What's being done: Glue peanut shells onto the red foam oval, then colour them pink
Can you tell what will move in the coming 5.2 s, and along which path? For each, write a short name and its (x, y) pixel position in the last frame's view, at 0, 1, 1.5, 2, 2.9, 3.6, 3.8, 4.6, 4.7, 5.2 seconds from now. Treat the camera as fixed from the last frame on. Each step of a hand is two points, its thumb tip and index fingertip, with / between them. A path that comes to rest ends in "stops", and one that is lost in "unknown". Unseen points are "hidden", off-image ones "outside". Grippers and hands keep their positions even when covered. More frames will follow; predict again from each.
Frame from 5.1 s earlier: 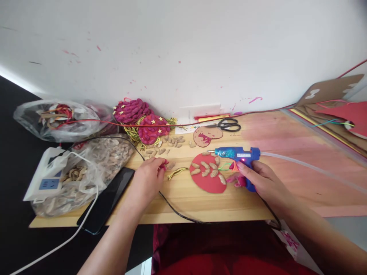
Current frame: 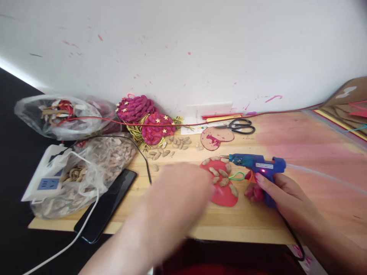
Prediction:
peanut shell: hidden (205, 162) (206, 162) (205, 161) (206, 162) (206, 162) (206, 162) (156, 154) hidden hidden
left hand: (199, 170)/(188, 183) (196, 159)/(197, 161) (199, 156)/(198, 163) (197, 157)/(201, 158) (201, 160)/(202, 161) (204, 162)/(205, 161) (203, 164)/(205, 163) (155, 155)/(158, 159) (149, 162)/(154, 163) (152, 165)/(158, 166)

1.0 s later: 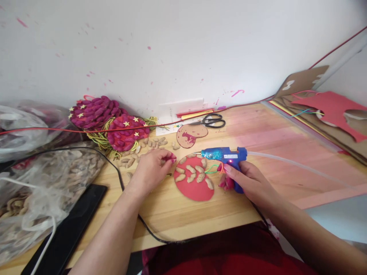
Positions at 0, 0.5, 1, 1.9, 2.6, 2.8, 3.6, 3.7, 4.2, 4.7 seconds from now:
peanut shell: (182, 160) (182, 161) (182, 160) (183, 160) (183, 161) (183, 161) (127, 161) hidden hidden hidden
left hand: (171, 159)/(173, 161) (174, 156)/(174, 163) (173, 157)/(177, 157) (177, 160)/(179, 161) (180, 161)/(181, 160) (180, 163)/(182, 162) (125, 163)/(130, 166) (119, 172)/(126, 171) (124, 174)/(132, 173) (119, 165)/(125, 165)

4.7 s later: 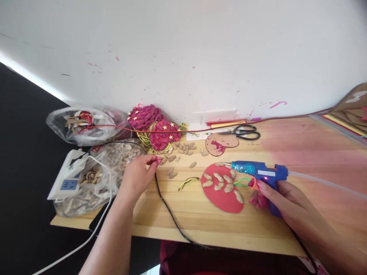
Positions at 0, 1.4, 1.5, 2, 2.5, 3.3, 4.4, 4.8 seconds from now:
peanut shell: (162, 161) (206, 167) (210, 167) stops
left hand: (158, 161)/(160, 162) (199, 167)/(199, 170) (205, 168)/(204, 170) (204, 165)/(203, 169) (207, 167)/(207, 168) (205, 165)/(205, 169) stops
right hand: (256, 181)/(259, 198) (257, 181)/(257, 196) (257, 181)/(257, 196) (257, 181)/(257, 196) (257, 180)/(257, 194) (257, 181)/(256, 195) (259, 181)/(259, 196) (255, 178)/(255, 192)

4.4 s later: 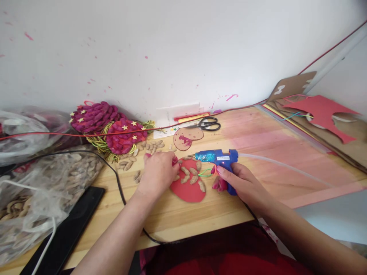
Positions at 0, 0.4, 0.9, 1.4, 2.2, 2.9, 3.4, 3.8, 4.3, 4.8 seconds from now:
blue hot glue gun: (222, 160) (219, 160) (225, 159) (227, 162) stops
peanut shell: (179, 163) (179, 162) (174, 152) (175, 154) stops
left hand: (174, 163)/(174, 165) (174, 163)/(173, 167) (174, 153)/(173, 154) (174, 155)/(175, 160) (174, 157)/(176, 159) (174, 157)/(177, 159) (174, 157)/(176, 160) (174, 157)/(176, 158) stops
right hand: (216, 167)/(219, 180) (212, 166)/(214, 178) (217, 165)/(217, 179) (215, 172)/(215, 188) (215, 174)/(213, 187) (216, 172)/(214, 188) stops

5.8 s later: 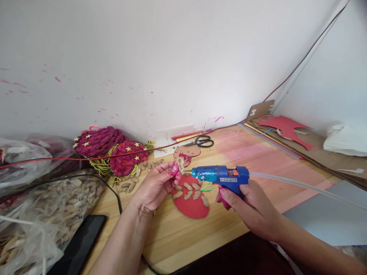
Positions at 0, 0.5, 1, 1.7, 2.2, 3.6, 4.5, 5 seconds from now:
blue hot glue gun: (228, 179) (228, 178) (229, 177) (224, 172) (221, 172) (218, 169) stops
peanut shell: (181, 164) (181, 165) (181, 164) (180, 166) (179, 177) (187, 186) (178, 182) hidden
left hand: (180, 168)/(177, 170) (180, 168)/(177, 171) (180, 168)/(178, 171) (181, 168)/(178, 169) (176, 178)/(178, 179) (180, 178)/(180, 181) (176, 179)/(177, 173) (178, 177)/(180, 178)
right hand: (220, 189)/(223, 204) (221, 189)/(225, 205) (221, 187)/(222, 200) (218, 179)/(220, 194) (214, 176)/(210, 178) (214, 171)/(207, 174) stops

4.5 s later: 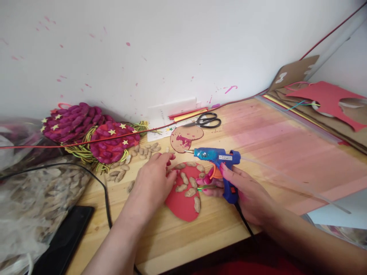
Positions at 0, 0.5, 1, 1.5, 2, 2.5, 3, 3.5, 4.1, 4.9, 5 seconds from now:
left hand: (171, 168)/(173, 161) (173, 166)/(176, 166) (175, 167)/(178, 168) (175, 166)/(178, 169) (162, 159)/(170, 156) (169, 172)/(182, 166) (172, 177)/(183, 169) (177, 175)/(183, 171) stops

